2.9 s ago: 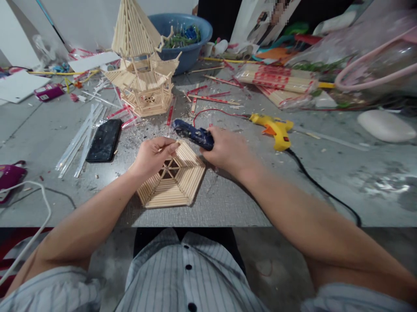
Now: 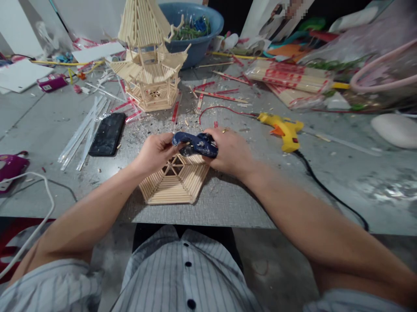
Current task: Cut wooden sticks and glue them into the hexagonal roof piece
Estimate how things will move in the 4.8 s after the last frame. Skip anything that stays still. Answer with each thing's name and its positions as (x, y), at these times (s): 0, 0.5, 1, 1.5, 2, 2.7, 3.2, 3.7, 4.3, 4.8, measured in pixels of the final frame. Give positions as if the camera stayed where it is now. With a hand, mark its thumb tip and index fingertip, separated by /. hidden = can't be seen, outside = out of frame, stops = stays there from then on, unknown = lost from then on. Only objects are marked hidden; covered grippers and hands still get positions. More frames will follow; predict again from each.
dark blue cutting pliers: (196, 144) (196, 144) (195, 144) (195, 143) (194, 142) (202, 131) (196, 142) (207, 133) (204, 136) (204, 138)
short wooden stick piece: (182, 146) (181, 145) (178, 146) (177, 146) (176, 146) (184, 143) (180, 142) (178, 165) (176, 171) (176, 172)
left hand: (183, 145)/(173, 154) (183, 146)/(177, 153) (181, 147)/(179, 153) (177, 151)/(176, 154) (177, 148)/(176, 151) (183, 145)/(180, 149) (180, 144)/(174, 150) (177, 166)/(172, 170) (174, 173)/(172, 176) (174, 174)/(170, 177)
right hand: (205, 154)/(201, 136) (205, 155)/(202, 139) (205, 155)/(203, 141) (205, 155)/(205, 144) (206, 154)/(207, 144) (210, 145)/(213, 128) (206, 154)/(202, 135) (210, 146)/(212, 128) (205, 149)/(209, 132) (202, 150)/(208, 133)

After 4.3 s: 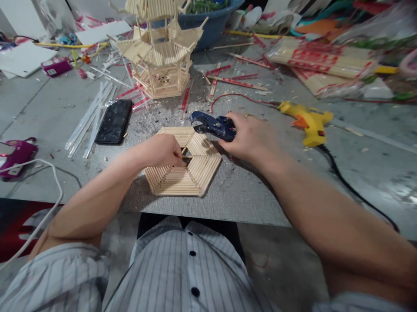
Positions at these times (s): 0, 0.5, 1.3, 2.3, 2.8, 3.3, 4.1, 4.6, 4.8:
dark blue cutting pliers: (215, 126) (215, 127) (213, 127) (209, 131) stops
short wooden stick piece: (184, 162) (184, 163) (184, 163) (191, 134) (191, 134) (189, 135) (188, 137) (188, 136) (190, 133)
left hand: (181, 164)/(179, 167) (182, 165)/(177, 168) (180, 165)/(177, 168) (189, 137)/(182, 142) (192, 134)/(181, 144) (192, 135)/(179, 145) (190, 140)/(184, 143) (193, 140)/(186, 143) (193, 138)/(187, 140)
right hand: (216, 139)/(222, 121) (213, 141)/(220, 122) (212, 141)/(219, 124) (217, 143)/(214, 124) (215, 145)/(212, 127) (216, 146)/(213, 130) (216, 147)/(216, 136) (216, 146)/(219, 138) (216, 142)/(220, 131)

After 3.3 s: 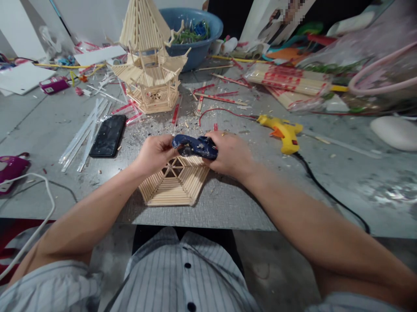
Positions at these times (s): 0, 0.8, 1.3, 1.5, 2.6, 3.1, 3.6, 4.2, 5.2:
left hand: (182, 148)/(170, 157) (180, 153)/(175, 155) (183, 152)/(177, 155) (183, 150)/(178, 152) (183, 147)/(176, 152) (184, 149)/(171, 154) (181, 151)/(176, 155) (186, 149)/(180, 154) unknown
right hand: (205, 157)/(202, 142) (205, 158)/(205, 148) (206, 157)/(209, 149) (206, 153)/(208, 143) (203, 155)/(202, 140) (204, 156)/(202, 140) (205, 156)/(204, 145) (205, 151)/(206, 136) (203, 154)/(203, 137)

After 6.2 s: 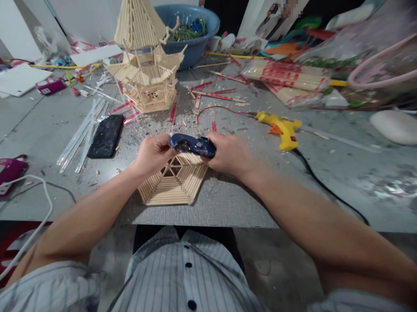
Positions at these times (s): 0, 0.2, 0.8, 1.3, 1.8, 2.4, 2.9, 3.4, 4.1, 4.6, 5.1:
dark blue cutting pliers: (194, 145) (194, 141) (196, 141) (194, 143) (193, 145) (193, 145) (193, 146) (193, 146) (192, 145) (201, 134) (203, 135)
short wooden stick piece: (175, 148) (179, 146) (182, 143) (179, 145) (176, 147) (176, 148) (175, 148) (174, 149) (175, 149) (175, 167) (174, 172)
left hand: (181, 148)/(174, 155) (183, 148)/(178, 153) (181, 145)/(176, 156) (181, 146)/(178, 155) (186, 148)/(173, 158) (184, 150)/(174, 158) (178, 152)/(173, 158) (177, 152)/(171, 158) (181, 151)/(177, 158) (172, 169)/(170, 173) (171, 176)/(170, 178)
right hand: (204, 155)/(205, 146) (203, 152)/(206, 141) (204, 151)/(200, 134) (203, 152)/(200, 135) (202, 154)/(200, 138) (203, 154)/(200, 139) (204, 155)/(201, 144) (204, 155)/(204, 145) (203, 154)/(206, 144) (202, 144)/(213, 129) (203, 147)/(212, 130)

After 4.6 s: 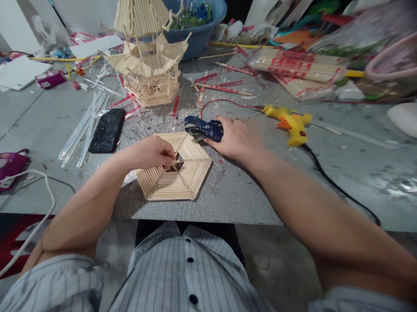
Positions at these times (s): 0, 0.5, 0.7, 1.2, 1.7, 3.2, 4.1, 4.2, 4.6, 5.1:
left hand: (174, 164)/(172, 168) (173, 171)/(172, 174) (172, 171)/(172, 173) (171, 172)/(173, 174) (172, 170)/(172, 173) (172, 172)/(170, 173) (175, 175)/(172, 173) stops

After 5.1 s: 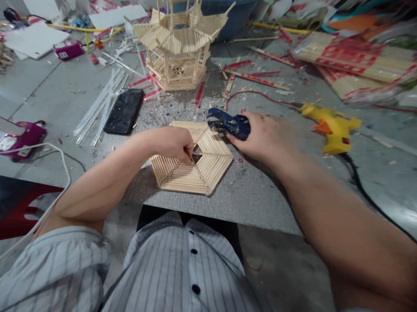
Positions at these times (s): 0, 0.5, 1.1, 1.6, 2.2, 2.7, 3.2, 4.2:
dark blue cutting pliers: (230, 124) (229, 124) (229, 124) (229, 124) (222, 132) stops
short wooden stick piece: (193, 159) (192, 159) (192, 159) (192, 160) (204, 134) stops
left hand: (189, 165)/(185, 163) (189, 163)/(185, 164) (188, 163)/(186, 163) (188, 164)/(186, 163) (204, 136)/(198, 142) (216, 135)/(200, 142) (219, 132)/(200, 142) (213, 131)/(197, 143)
right hand: (227, 136)/(239, 116) (227, 136)/(238, 116) (227, 136)/(238, 118) (226, 136)/(237, 119) (227, 142)/(225, 119) (226, 141)/(225, 120) (228, 142)/(225, 125) (228, 142)/(227, 125)

